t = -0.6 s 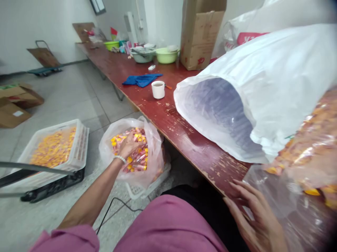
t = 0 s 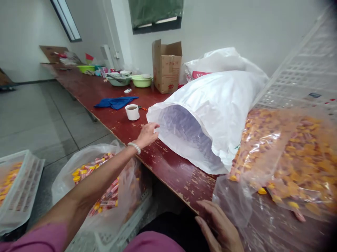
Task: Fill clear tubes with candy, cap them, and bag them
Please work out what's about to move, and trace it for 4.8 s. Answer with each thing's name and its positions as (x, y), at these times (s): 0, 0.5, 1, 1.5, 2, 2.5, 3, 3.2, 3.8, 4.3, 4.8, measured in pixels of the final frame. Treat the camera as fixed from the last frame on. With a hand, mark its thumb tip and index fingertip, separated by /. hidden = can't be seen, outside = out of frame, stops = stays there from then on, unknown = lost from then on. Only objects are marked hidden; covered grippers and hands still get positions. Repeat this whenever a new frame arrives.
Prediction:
bunch of clear plastic tubes: hidden hidden (182, 149) (162, 147) (165, 154) (159, 153) (160, 155) (158, 150) (186, 153) (186, 159) (160, 154)
left hand: (157, 132)/(159, 127) (183, 132)/(178, 128) (188, 153)/(187, 141) (157, 141)/(152, 138) (160, 143)/(164, 138) (148, 141)/(152, 135) (157, 140)/(155, 138) (159, 143)/(156, 141) (157, 146)/(160, 141) (166, 152)/(159, 145) (162, 158)/(164, 153)
right hand: (200, 218)/(198, 205) (207, 226)/(206, 213) (206, 225)/(201, 211) (159, 170)/(164, 152) (170, 158)/(173, 152) (170, 153)/(167, 145) (168, 155)/(168, 149) (159, 158)/(160, 150) (181, 151)/(184, 147) (181, 157)/(183, 153) (187, 160)/(190, 156)

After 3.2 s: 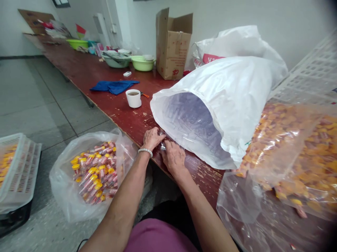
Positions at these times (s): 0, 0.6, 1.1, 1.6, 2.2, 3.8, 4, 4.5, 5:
bunch of clear plastic tubes: (163, 142) (194, 147) (194, 153) (167, 146) (171, 160) hidden (183, 184) (219, 220) (221, 221)
pink candy with yellow cap: hidden hidden hidden hidden hidden (261, 193) (260, 194) (267, 232) (238, 223)
left hand: (164, 135)/(160, 132) (162, 138)/(165, 132) (171, 144)/(164, 136) (168, 150)/(169, 146) (174, 169)/(176, 154) unknown
right hand: (164, 151)/(165, 142) (190, 145)/(193, 140) (189, 152)/(191, 147) (197, 155)/(199, 151) (165, 160)/(175, 148) (304, 221)/(299, 211) (264, 202)/(261, 192) (272, 242)/(265, 221) (257, 251)/(240, 228)

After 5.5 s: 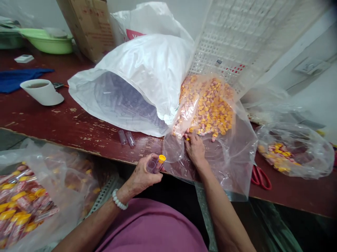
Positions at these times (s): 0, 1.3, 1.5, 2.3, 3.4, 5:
bunch of clear plastic tubes: (155, 164) (151, 163) (151, 164) (161, 167) (151, 161) (153, 166)
left hand: (161, 176)/(161, 166) (158, 174)/(158, 164) (159, 174)/(158, 164) (159, 176)/(162, 170) (156, 170)/(156, 164) (157, 182)/(160, 172)
right hand: (187, 140)/(187, 137) (191, 150)/(184, 145) (181, 138)/(180, 134) (170, 164)/(166, 151) (181, 133)/(182, 131) (149, 185)/(151, 163)

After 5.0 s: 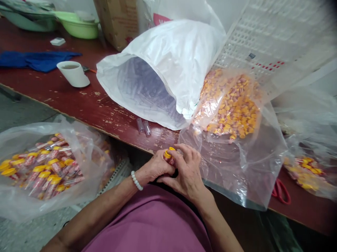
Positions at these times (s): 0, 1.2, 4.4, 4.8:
pair of clear plastic tubes: (144, 126) (144, 126) (145, 125) (158, 148)
right hand: (163, 173)/(168, 153) (181, 171)/(180, 161) (222, 140)/(215, 140) (179, 147)/(176, 143)

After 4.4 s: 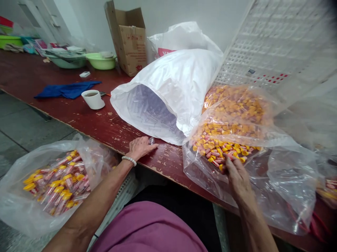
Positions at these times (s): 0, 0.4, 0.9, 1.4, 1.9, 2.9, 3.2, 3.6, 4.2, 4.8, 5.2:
pair of clear plastic tubes: (151, 141) (162, 166) (170, 171) (178, 169) (179, 168) (180, 177) (180, 175) (149, 176) (68, 172) hidden hidden
pink candy with yellow cap: hidden (181, 162) (174, 169) (180, 168) (182, 166) hidden hidden hidden hidden hidden hidden
left hand: (156, 144)/(148, 146) (168, 168)/(168, 166) (179, 180)/(178, 176) (184, 176)/(182, 171) (187, 176)/(186, 172) (187, 189)/(190, 183) (190, 181)/(190, 179) (162, 182)/(163, 178) (82, 170)/(78, 168) (147, 127)/(152, 125) (147, 128)/(151, 126)
right hand: (227, 158)/(221, 157) (180, 165)/(177, 162) (177, 178)/(175, 170) (212, 161)/(211, 156) (214, 161)/(212, 156) (177, 188)/(179, 174) (171, 193)/(184, 160) (151, 196)/(157, 165) (161, 183)/(159, 171) (167, 163)/(162, 157) (159, 132)/(156, 126)

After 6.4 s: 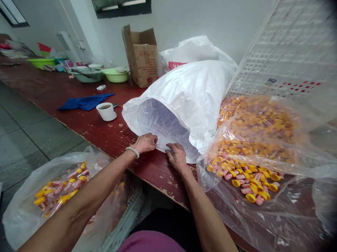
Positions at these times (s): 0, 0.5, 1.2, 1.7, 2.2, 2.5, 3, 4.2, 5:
small bunch of clear plastic tubes: hidden hidden (173, 153) (188, 178) (193, 187) (195, 196) (199, 202) (215, 211) (204, 198)
pink candy with yellow cap: hidden hidden hidden hidden (244, 188) (224, 197) (212, 206) hidden hidden
left hand: (153, 144)/(156, 142) (158, 132)/(162, 129) (170, 153)/(173, 148) (197, 193)/(200, 178) (208, 199)/(203, 190) (209, 209)/(207, 199) (216, 218)/(207, 210) (222, 227)/(221, 215) (215, 215)/(211, 203)
right hand: (167, 150)/(166, 145) (167, 150)/(166, 145) (174, 151)/(180, 142) (191, 182)/(194, 171) (248, 188)/(249, 192) (232, 203)/(235, 202) (212, 218)/(213, 202) (238, 219)/(232, 201) (268, 195)/(273, 192)

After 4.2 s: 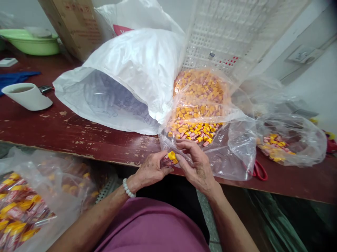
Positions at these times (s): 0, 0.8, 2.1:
small bunch of clear plastic tubes: (168, 160) (163, 155) (162, 162)
left hand: (174, 168)/(175, 161) (170, 163)/(168, 157) (175, 170)/(173, 167)
right hand: (181, 157)/(176, 147) (208, 141)/(211, 139) (158, 176)/(160, 158)

